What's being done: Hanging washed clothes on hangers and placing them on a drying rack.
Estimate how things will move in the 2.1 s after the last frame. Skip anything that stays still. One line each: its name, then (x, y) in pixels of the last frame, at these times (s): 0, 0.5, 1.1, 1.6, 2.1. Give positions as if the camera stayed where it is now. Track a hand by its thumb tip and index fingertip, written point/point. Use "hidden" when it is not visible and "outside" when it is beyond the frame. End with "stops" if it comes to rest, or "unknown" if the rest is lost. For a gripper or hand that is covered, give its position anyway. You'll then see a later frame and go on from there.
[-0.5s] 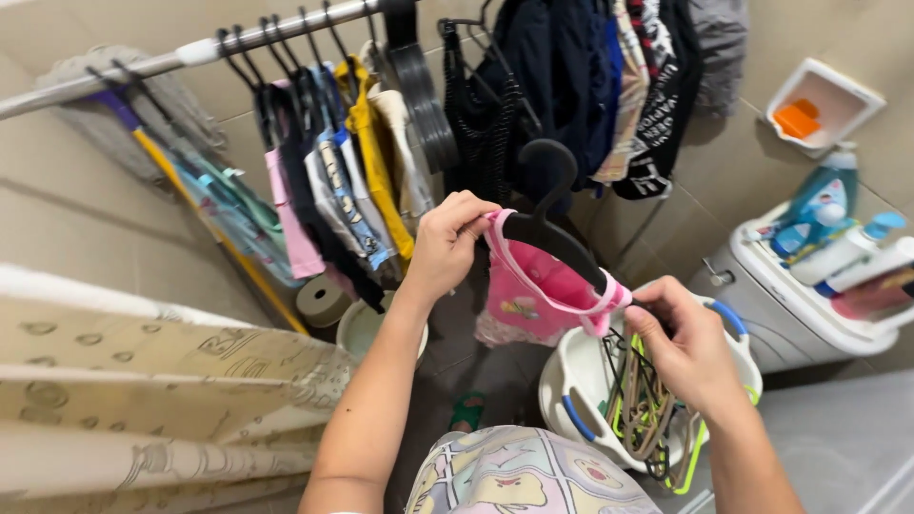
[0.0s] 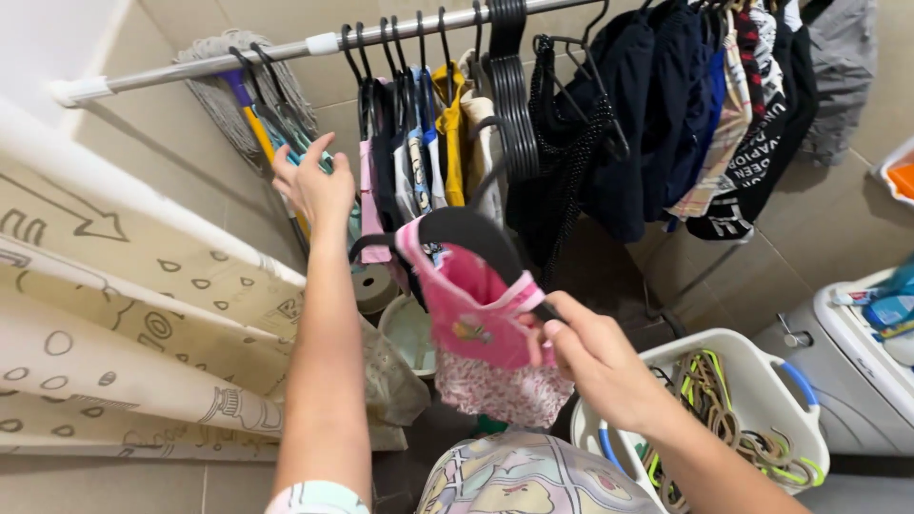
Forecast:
bright pink top on black hanger: (478, 314) (360, 283) (322, 196) (333, 184) (329, 172)
teal garments on black hangers: (307, 160) (288, 190) (245, 144) (248, 151) (275, 158)
pale pink garment on black hanger: (368, 203) (368, 203) (368, 203) (344, 143) (386, 162)
left hand: (347, 163)/(334, 139) (293, 194)/(267, 153) (283, 202)/(262, 166) (317, 198)/(318, 167) (333, 193)/(311, 163)
right hand: (541, 327)/(519, 327) (375, 278)/(393, 274) (297, 199)/(318, 170) (365, 223)/(363, 182) (413, 288)/(402, 262)

